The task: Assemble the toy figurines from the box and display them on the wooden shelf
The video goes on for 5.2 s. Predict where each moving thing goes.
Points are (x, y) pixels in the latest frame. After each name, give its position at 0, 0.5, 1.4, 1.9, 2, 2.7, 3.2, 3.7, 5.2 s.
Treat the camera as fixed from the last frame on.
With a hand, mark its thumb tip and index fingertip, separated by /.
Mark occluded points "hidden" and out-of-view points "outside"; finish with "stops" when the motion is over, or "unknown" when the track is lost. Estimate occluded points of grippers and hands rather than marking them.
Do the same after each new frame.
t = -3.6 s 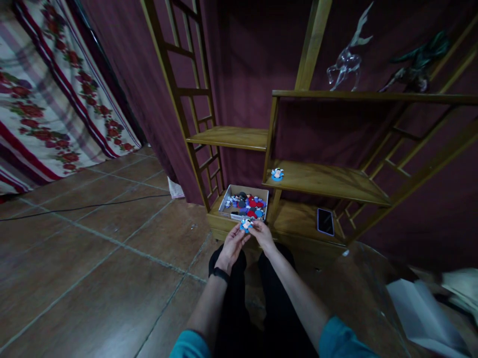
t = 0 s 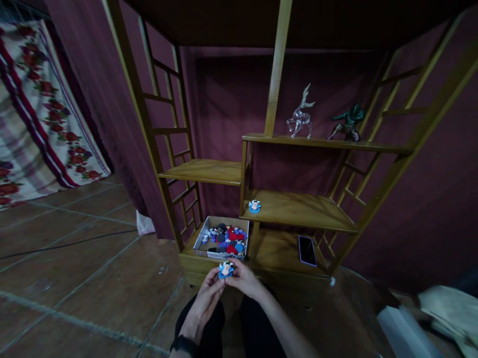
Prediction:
white and blue figurine on a blue base: (226, 270) (241, 254) (259, 196) stops
left hand: (224, 281)/(222, 269) (217, 271)/(223, 261) (210, 267)/(219, 258) (210, 265)/(220, 257) (210, 265)/(220, 257) (211, 265)/(221, 257) (210, 264)/(221, 257) (208, 265)/(218, 257) (196, 268)/(207, 258)
right hand: (224, 282)/(225, 263) (241, 267)/(239, 244) (257, 201)/(257, 192) (256, 203)/(254, 194) (256, 203)/(254, 194) (255, 204)/(254, 193) (256, 203)/(254, 192) (256, 203)/(255, 192) (257, 199)/(256, 190)

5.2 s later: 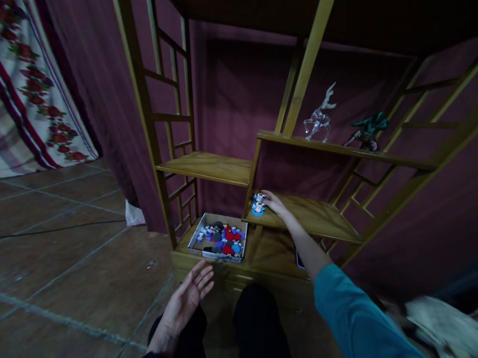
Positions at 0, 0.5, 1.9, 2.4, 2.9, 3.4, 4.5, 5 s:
left hand: (192, 272)/(204, 261) (196, 276)/(198, 266) (190, 228)/(189, 225) stops
right hand: (261, 201)/(260, 191) (262, 197)/(262, 191) (215, 248)/(219, 237) (203, 249)/(199, 244) (230, 247)/(229, 246) (225, 244)/(224, 244) (232, 244)/(235, 245) (232, 246)/(233, 243)

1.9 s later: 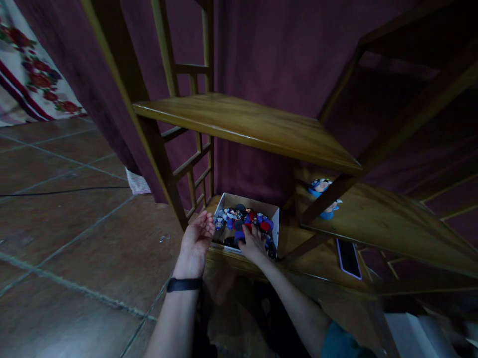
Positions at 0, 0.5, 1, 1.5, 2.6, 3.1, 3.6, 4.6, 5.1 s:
small white and blue figurine: hidden hidden hidden hidden hidden hidden (242, 220) (207, 215) (225, 216)
round blue figurine base: (268, 244) (268, 244) (268, 244) (268, 244) (268, 244) (268, 244) (252, 239) (219, 229) (231, 226)
left hand: (207, 218)/(205, 213) (210, 219)/(210, 213) (212, 218)/(212, 212) (212, 218)/(212, 212) (210, 217)/(210, 212) (210, 218)/(210, 213) (238, 221)/(238, 220) (206, 215)/(205, 212) (230, 216)/(226, 214)
right hand: (240, 242)/(244, 226) (226, 245)/(219, 237) (258, 241)/(256, 238) (252, 237)/(250, 236) (261, 238)/(263, 237) (260, 239)/(260, 233) (246, 221)/(244, 217) (220, 234)/(219, 226) (235, 224)/(233, 217)

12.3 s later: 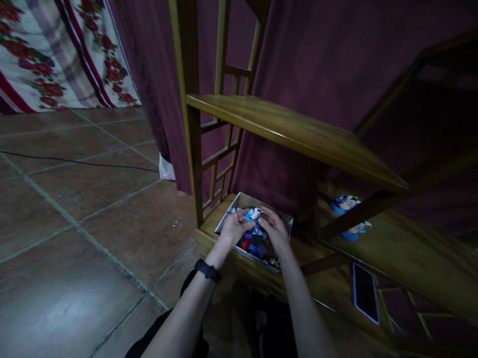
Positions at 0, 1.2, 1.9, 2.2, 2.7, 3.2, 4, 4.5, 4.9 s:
left hand: (258, 225)/(255, 213) (259, 223)/(254, 218) (253, 223)/(253, 220) (255, 222)/(253, 220) (250, 217)/(249, 212) (255, 220)/(254, 215) (242, 216)/(245, 215) (244, 218)/(245, 218) (245, 219)/(245, 219)
right hand: (259, 221)/(261, 208) (258, 220)/(259, 213) (256, 222)/(256, 216) (257, 222)/(256, 216) (258, 222)/(255, 215) (258, 222)/(258, 213) (254, 219)/(253, 212) (253, 220)/(251, 215) (254, 219)/(251, 217)

